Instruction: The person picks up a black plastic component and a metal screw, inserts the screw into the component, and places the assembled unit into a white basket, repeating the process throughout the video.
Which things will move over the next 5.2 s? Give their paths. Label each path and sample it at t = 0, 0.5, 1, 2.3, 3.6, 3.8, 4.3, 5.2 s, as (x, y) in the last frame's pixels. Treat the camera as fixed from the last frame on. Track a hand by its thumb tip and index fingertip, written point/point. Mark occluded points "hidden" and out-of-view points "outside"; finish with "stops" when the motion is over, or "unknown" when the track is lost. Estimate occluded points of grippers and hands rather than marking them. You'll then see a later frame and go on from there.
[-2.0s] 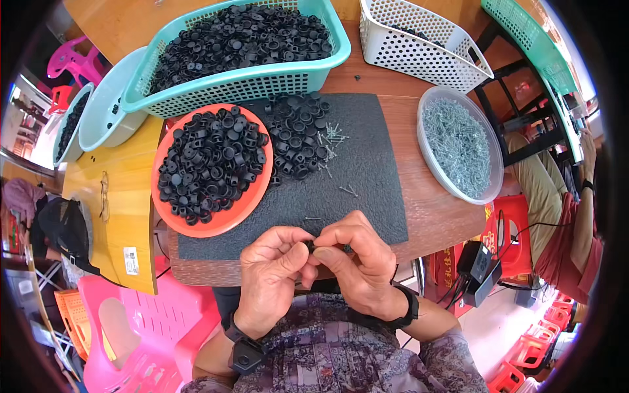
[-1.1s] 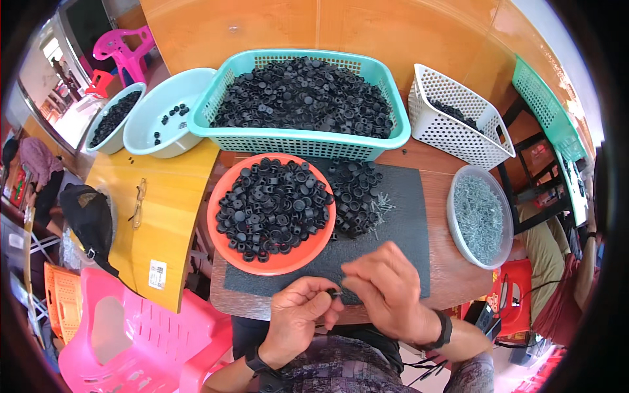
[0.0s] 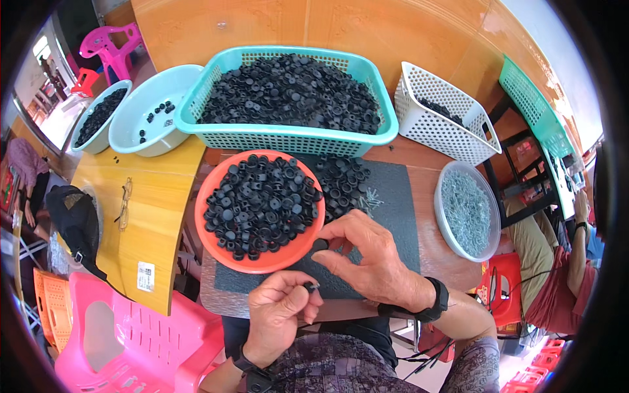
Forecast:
small black plastic disc: (309, 287) (309, 274) (317, 264) (339, 286) (346, 294) stops
thin metal screw: (316, 286) (315, 271) (323, 261) (343, 284) (352, 294) (353, 294) (352, 296) hidden
black plastic cap: (320, 245) (338, 242) (340, 272) (357, 297) stops
left hand: (302, 289)/(309, 283) (301, 274)/(309, 271) (310, 267)/(317, 260) (332, 285)/(340, 283) (344, 299)/(343, 286) (346, 300)/(343, 285) (344, 300)/(343, 287) (354, 304)/(348, 289)
right hand: (321, 256)/(327, 239) (339, 251)/(340, 237) (343, 280)/(342, 264) (358, 306)/(364, 286) (364, 301)/(358, 285) (363, 301)/(358, 285) (368, 298)/(354, 288) (360, 305)/(356, 285)

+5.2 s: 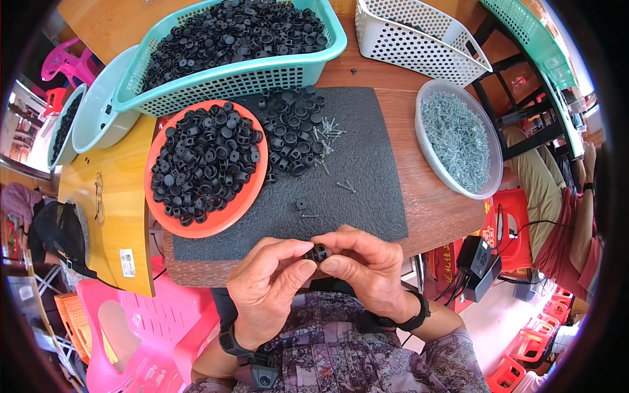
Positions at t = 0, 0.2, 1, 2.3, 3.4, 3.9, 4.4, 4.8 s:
left hand: (314, 265)/(305, 246) (313, 264)/(304, 246) (313, 261)/(305, 247) (325, 265)/(310, 240) (325, 270)/(319, 244) stops
right hand: (325, 264)/(317, 240) (325, 263)/(318, 240) (335, 252)/(315, 238) (329, 257)/(324, 245) (331, 259)/(332, 255) (334, 255)/(331, 251) (333, 256)/(330, 253) (329, 259)/(330, 255)

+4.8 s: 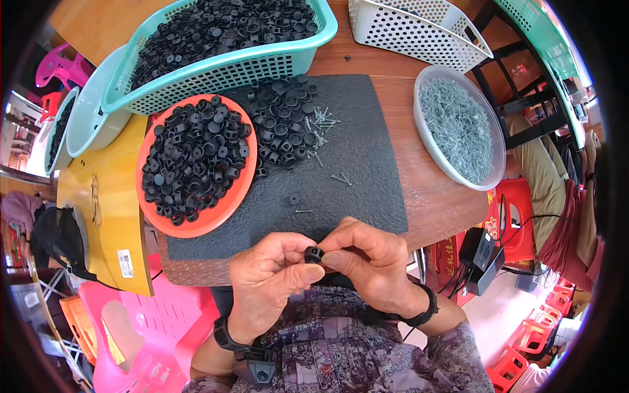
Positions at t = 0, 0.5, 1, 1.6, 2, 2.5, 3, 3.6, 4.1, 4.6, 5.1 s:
left hand: (322, 265)/(313, 244) (325, 269)/(314, 247) (325, 271)/(313, 245) (319, 270)/(312, 243) (319, 267)/(311, 245) (323, 267)/(307, 246) (327, 270)/(308, 248) (314, 266)/(305, 252) outside unknown
right hand: (325, 256)/(326, 252) (327, 255)/(330, 250) (327, 251)/(325, 251) (324, 252)/(322, 251) (322, 251)/(320, 250) (328, 250)/(333, 246) (313, 290)/(321, 249) (308, 292)/(311, 241) (423, 70)/(420, 67) (411, 77)/(413, 69) (359, 185)/(357, 176)

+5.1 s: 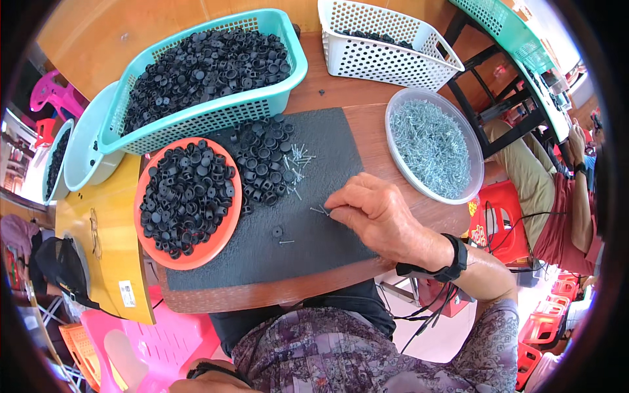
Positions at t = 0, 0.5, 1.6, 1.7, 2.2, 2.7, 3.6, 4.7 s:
small black plastic disc: (277, 231) (277, 231) (282, 252) (285, 256) (291, 271) (294, 276) (290, 283) (273, 272)
thin metal screw: (286, 242) (286, 241) hidden hidden hidden hidden hidden (275, 275)
right hand: (337, 213)/(334, 205) (301, 254)/(298, 242) (325, 244)/(319, 232) (318, 248)/(315, 236) (304, 263)/(305, 249) (304, 269)/(306, 259) (302, 280)/(307, 273) (292, 273)/(290, 267)

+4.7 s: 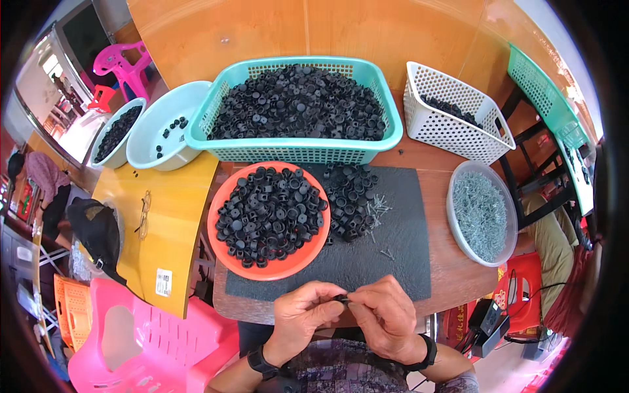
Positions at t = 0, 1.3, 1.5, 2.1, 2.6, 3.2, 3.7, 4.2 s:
small black plastic disc: (340, 298) (326, 298) (325, 298) (319, 286) (330, 292) (339, 299) (349, 307) (352, 307)
thin metal screw: (347, 300) (334, 298) (333, 298) (325, 284) (335, 289) (343, 298) (355, 306) hidden
black plastic cap: hidden hidden (322, 214) (338, 284) (349, 296) (360, 301) stops
left hand: (342, 306)/(341, 295) (329, 304)/(328, 293) (328, 305)/(327, 294) (317, 292)/(316, 279) (328, 297)/(331, 289) (336, 305)/(338, 291) (349, 314)/(345, 298) (355, 315)/(349, 299)
right hand: (356, 301)/(362, 295) (329, 212)/(319, 192) (330, 218)/(320, 199) (343, 294)/(341, 274) (354, 305)/(355, 286) (361, 313)/(362, 293) (365, 313)/(361, 293) (369, 306)/(357, 293)

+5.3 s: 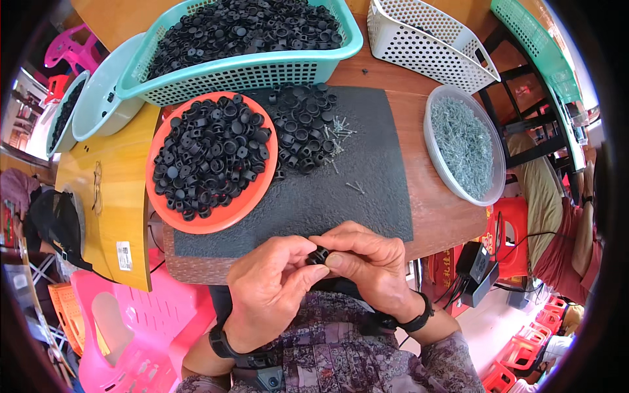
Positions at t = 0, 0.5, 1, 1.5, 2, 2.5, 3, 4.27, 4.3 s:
black plastic cap: (319, 255) (324, 257) (324, 259) (324, 258) (323, 259) (320, 263) (342, 243) hidden hidden
left hand: (323, 267)/(308, 248) (331, 273)/(316, 243) (335, 275)/(318, 249) (336, 277)/(318, 251) (336, 275)/(317, 252) (339, 276)/(314, 255) (349, 263)/(328, 250) (239, 189)/(235, 173) (240, 188)/(236, 171)
right hand: (329, 260)/(317, 240) (333, 258)/(329, 250) (335, 258)/(333, 255) (337, 256)/(333, 253) (333, 258)/(331, 254) (330, 262)/(331, 261) (354, 246)/(357, 240) (361, 173)/(358, 165) (362, 175)/(359, 168)

